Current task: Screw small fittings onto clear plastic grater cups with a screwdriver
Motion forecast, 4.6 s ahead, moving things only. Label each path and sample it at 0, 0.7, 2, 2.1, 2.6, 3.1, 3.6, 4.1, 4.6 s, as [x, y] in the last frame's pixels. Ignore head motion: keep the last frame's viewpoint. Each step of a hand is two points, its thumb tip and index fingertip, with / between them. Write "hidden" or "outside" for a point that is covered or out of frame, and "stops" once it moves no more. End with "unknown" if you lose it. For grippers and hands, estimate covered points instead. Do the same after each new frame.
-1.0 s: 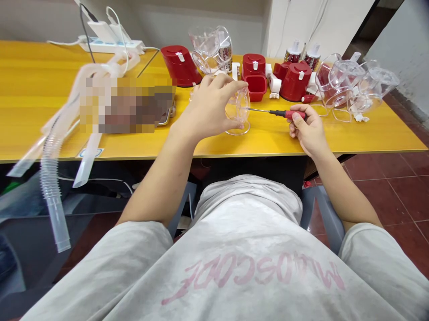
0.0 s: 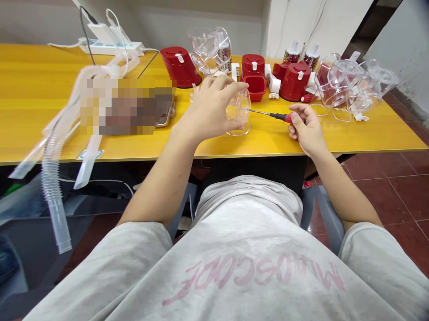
left hand: [250, 127]/[249, 90] [252, 127]/[254, 87] [253, 125]/[250, 86] [253, 125]/[250, 85] [251, 112]/[256, 87] [247, 111]/[253, 86] stops
right hand: [291, 113]/[290, 110] [290, 108]/[290, 112] [281, 116]/[285, 115] [279, 121]/[286, 114] [288, 115]/[294, 109] [291, 113]/[290, 112] [282, 123]/[292, 112] [290, 111]/[290, 114] [288, 114]/[293, 111]

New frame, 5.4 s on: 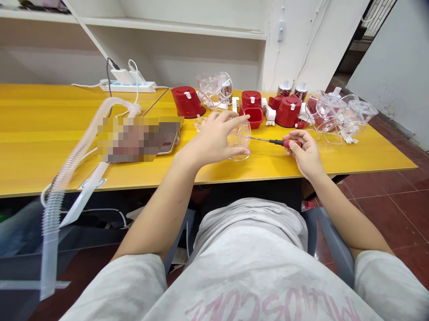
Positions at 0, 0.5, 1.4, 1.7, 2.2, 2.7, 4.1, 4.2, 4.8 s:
right hand: [285, 141]/[290, 135] [284, 140]/[286, 137] [279, 145]/[285, 138] [285, 137]/[285, 139] [278, 146]/[287, 140] [280, 145]/[290, 138] [281, 142]/[288, 138] [279, 146]/[289, 139] [285, 141]/[290, 139]

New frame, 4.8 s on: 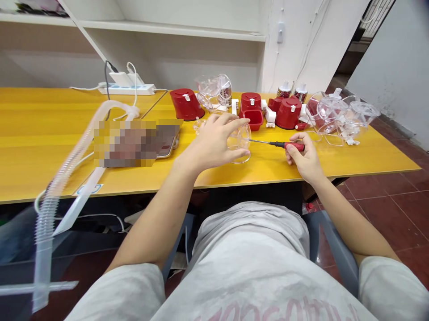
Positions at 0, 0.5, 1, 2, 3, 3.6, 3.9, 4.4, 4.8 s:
red-handled screwdriver: [278, 144] [279, 144] [275, 150] [274, 152] [273, 154] [273, 153] stops
right hand: [286, 143]/[292, 142] [288, 143]/[290, 142] [280, 159]/[281, 156] [280, 161]/[279, 160] [279, 165]/[276, 158] [279, 164]/[281, 154] [280, 163]/[279, 156] [279, 160]/[281, 150] [280, 158]/[282, 151]

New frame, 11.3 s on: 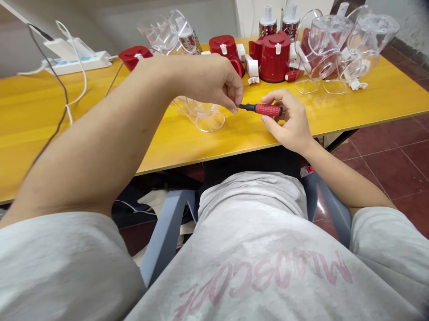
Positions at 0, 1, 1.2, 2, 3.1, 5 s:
clear plastic grater cup: [205, 111] [205, 111] [205, 111] [205, 111] [205, 111] [196, 100]
left hand: [230, 105]/[233, 107] [231, 106]/[234, 108] [231, 106]/[233, 107] [233, 106]/[233, 108] [237, 108]/[235, 108] [203, 113]/[203, 79]

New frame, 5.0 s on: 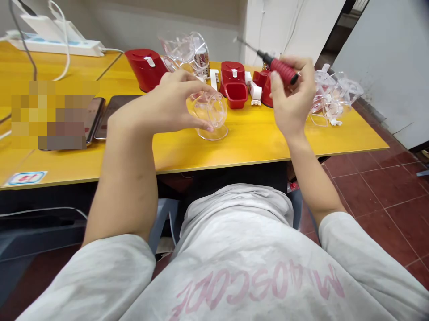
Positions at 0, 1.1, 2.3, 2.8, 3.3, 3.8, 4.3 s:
red-handled screwdriver: hidden [257, 92] [251, 128] [250, 128] [250, 128] [250, 127] [250, 124]
left hand: [213, 126]/[216, 96] [220, 128]/[218, 96] [220, 128]/[218, 94] stops

